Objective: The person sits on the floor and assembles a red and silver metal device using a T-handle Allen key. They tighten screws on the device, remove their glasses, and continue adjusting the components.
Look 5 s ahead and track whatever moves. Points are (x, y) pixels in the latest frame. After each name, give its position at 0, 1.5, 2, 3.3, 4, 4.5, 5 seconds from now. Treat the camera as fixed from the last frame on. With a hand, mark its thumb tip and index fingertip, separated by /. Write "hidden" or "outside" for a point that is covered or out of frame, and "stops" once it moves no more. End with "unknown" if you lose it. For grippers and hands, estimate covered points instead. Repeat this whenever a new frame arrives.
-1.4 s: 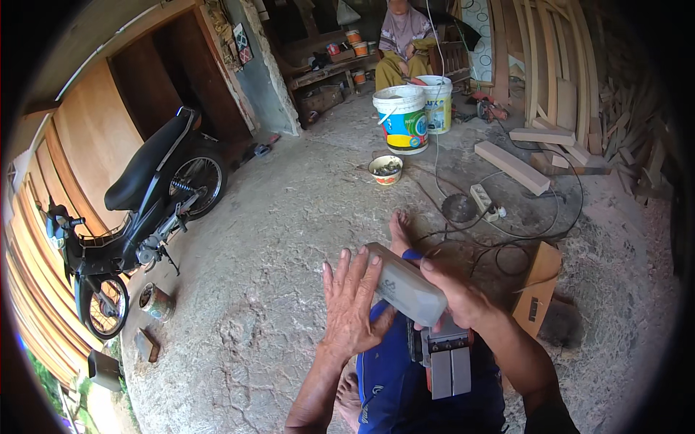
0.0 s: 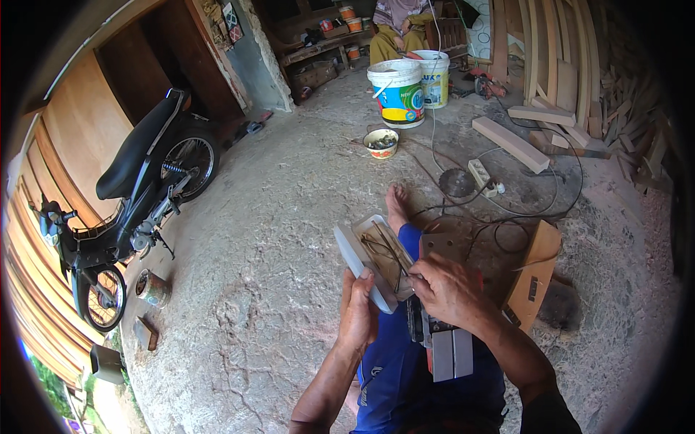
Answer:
translucent plastic glasses case: (375, 261) hidden hidden (327, 341) stops
thin-framed eyeglasses: (386, 258) (414, 279) (439, 308) hidden hidden hidden hidden
red and silver electric planer: (445, 323) (445, 323) (445, 323) (445, 323) (442, 315) (442, 315) (413, 287)
left hand: (367, 272)/(367, 257) (388, 295)/(388, 275) (362, 350)/(367, 323) unknown
right hand: (414, 282)/(416, 275) (464, 276)/(461, 269) (512, 295)/(517, 278) (545, 388)/(556, 345) (421, 325)/(422, 289) (486, 259)/(498, 230) (431, 224)/(416, 236)

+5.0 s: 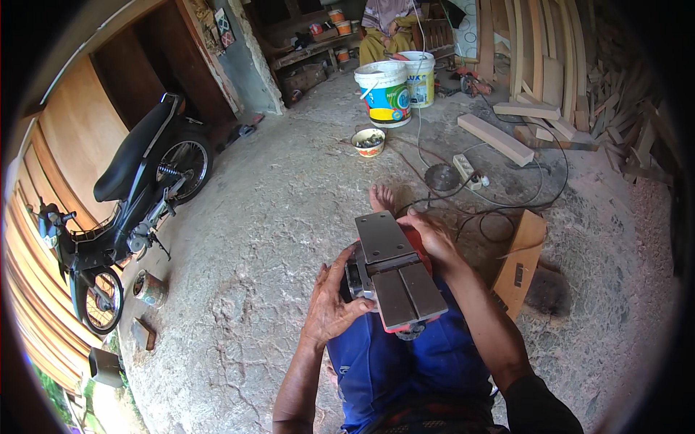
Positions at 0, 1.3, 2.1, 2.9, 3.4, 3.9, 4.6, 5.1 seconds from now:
red and silver electric planer: (395, 269) (388, 251) (389, 252) (391, 249) (390, 247) (391, 248) (387, 258) (390, 259)
left hand: (378, 311)/(350, 248) (340, 237)/(354, 238) (338, 241)/(351, 241) (343, 234)/(353, 236) (350, 236)/(352, 223) (359, 239)/(361, 218) (353, 259)/(348, 235) (355, 264)/(352, 243)
right hand: (410, 210)/(398, 223) (410, 214)/(413, 227) (414, 230)/(410, 233) (413, 228)/(409, 229) (412, 226)/(411, 229) (411, 225)/(414, 231) (416, 253)/(413, 251) (412, 255)/(409, 250)

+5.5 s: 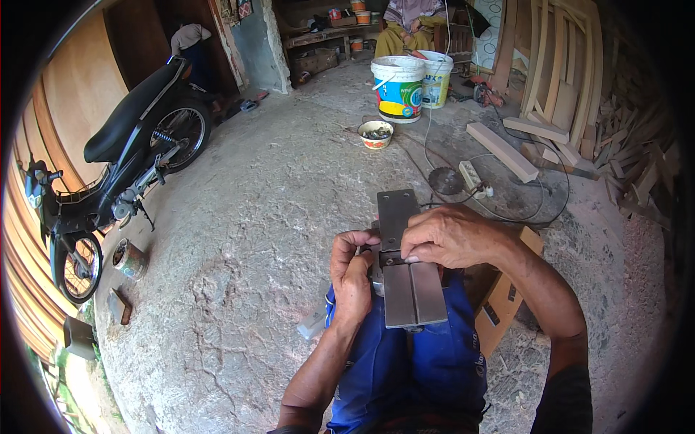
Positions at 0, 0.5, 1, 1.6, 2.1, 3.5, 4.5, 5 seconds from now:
red and silver electric planer: (406, 261) (407, 262) (405, 260) (403, 250) (403, 248) (407, 245) (393, 248) (393, 247)
left hand: (365, 259)/(368, 238) (366, 256)/(368, 237) (363, 252)/(365, 233) (366, 228)/(367, 218) (366, 229)/(372, 217) (378, 229)/(380, 211) (364, 231)/(366, 215) (365, 229)/(368, 213)
right hand: (418, 254)/(413, 258) (410, 254)/(397, 257) (392, 249)/(388, 245) (431, 219)/(425, 230) (429, 226)/(427, 231) (431, 226)/(430, 232) (418, 225)/(417, 229) (419, 226)/(420, 231)

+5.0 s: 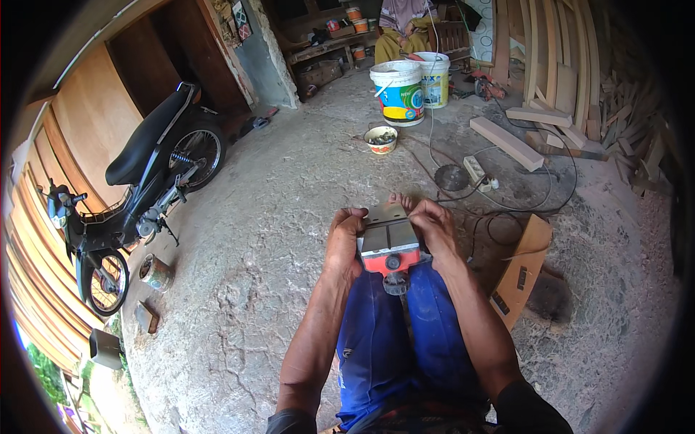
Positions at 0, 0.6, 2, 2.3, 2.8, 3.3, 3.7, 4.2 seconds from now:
red and silver electric planer: (389, 241) (395, 240) (394, 239) (391, 240) (366, 246) (347, 254) (359, 249) (365, 249)
left hand: (361, 225)/(364, 212) (366, 225)/(368, 213) (368, 224)/(367, 212) (365, 225)/(365, 212) (329, 237)/(328, 226) (310, 243)/(313, 238) (320, 244)/(327, 242) (319, 236)/(328, 243)
right hand: (412, 220)/(413, 224) (415, 219)/(418, 223) (415, 217)/(417, 222) (412, 217)/(416, 223) (383, 219)/(383, 225) (371, 229)/(367, 234) (379, 226)/(377, 227) (385, 228)/(380, 227)

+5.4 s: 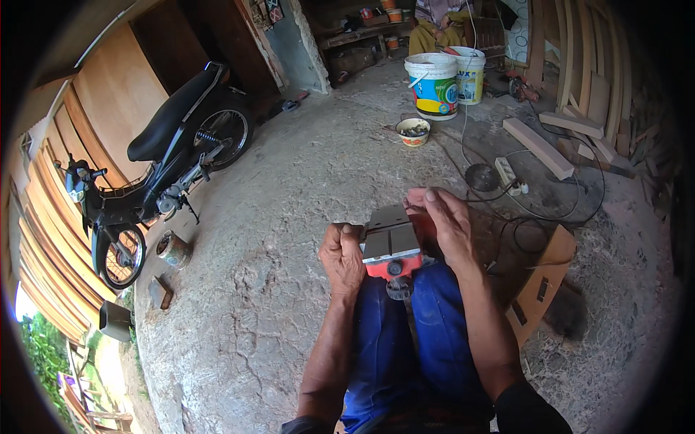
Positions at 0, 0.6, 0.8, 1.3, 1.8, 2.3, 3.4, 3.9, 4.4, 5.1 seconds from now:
red and silver electric planer: (391, 243) (392, 243) (386, 245) (392, 243) (390, 243) (391, 243) (394, 243) (394, 243) (389, 243) (375, 262)
left hand: (343, 228)/(353, 238) (346, 225)/(355, 237) (344, 226)/(352, 237) (345, 228)/(355, 239) (344, 227)/(354, 235) (346, 227)/(355, 237) (348, 226)/(358, 236) (348, 226)/(357, 235) (346, 226)/(356, 235) (323, 259)/(336, 264)
right hand: (426, 193)/(403, 198) (416, 222)/(412, 222) (412, 224)/(410, 225) (414, 224)/(413, 224) (414, 221)/(412, 225) (413, 222)/(410, 220) (415, 221)/(413, 221) (416, 221)/(413, 221) (411, 221)/(412, 223) (413, 244)/(415, 240)

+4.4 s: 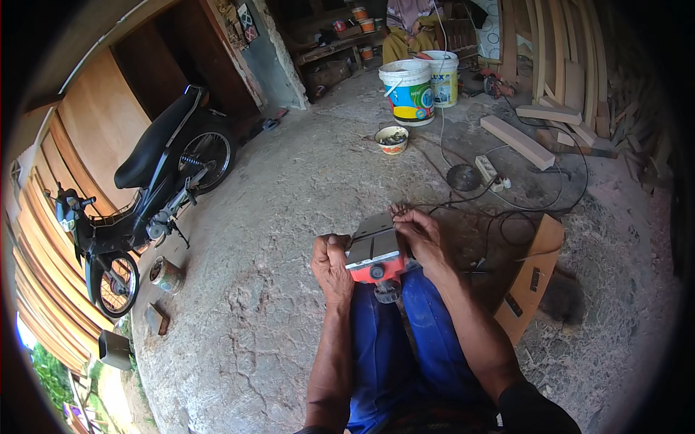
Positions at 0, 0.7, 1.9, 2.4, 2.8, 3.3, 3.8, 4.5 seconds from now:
red and silver electric planer: (375, 250) (362, 269) (371, 269) (368, 270) (367, 270) (368, 269) (370, 265) (383, 251)
metal T-handle wrench: (471, 271) (471, 271) (427, 168) (366, 205) (361, 209) (364, 206) (432, 164) hidden
left hand: (332, 238)/(341, 245) (311, 271)/(324, 275) (335, 289)/(334, 289) (341, 291)/(337, 290) (339, 291)/(338, 290) (340, 290)/(339, 289) (335, 279)/(337, 278) (332, 240)/(342, 245)
right hand: (395, 227)/(396, 229) (397, 249)/(399, 245) (457, 189)/(449, 173) (411, 202)/(388, 192) (404, 204)/(384, 196) (411, 207)/(387, 195) (449, 197)/(447, 181) (448, 273)/(446, 262)

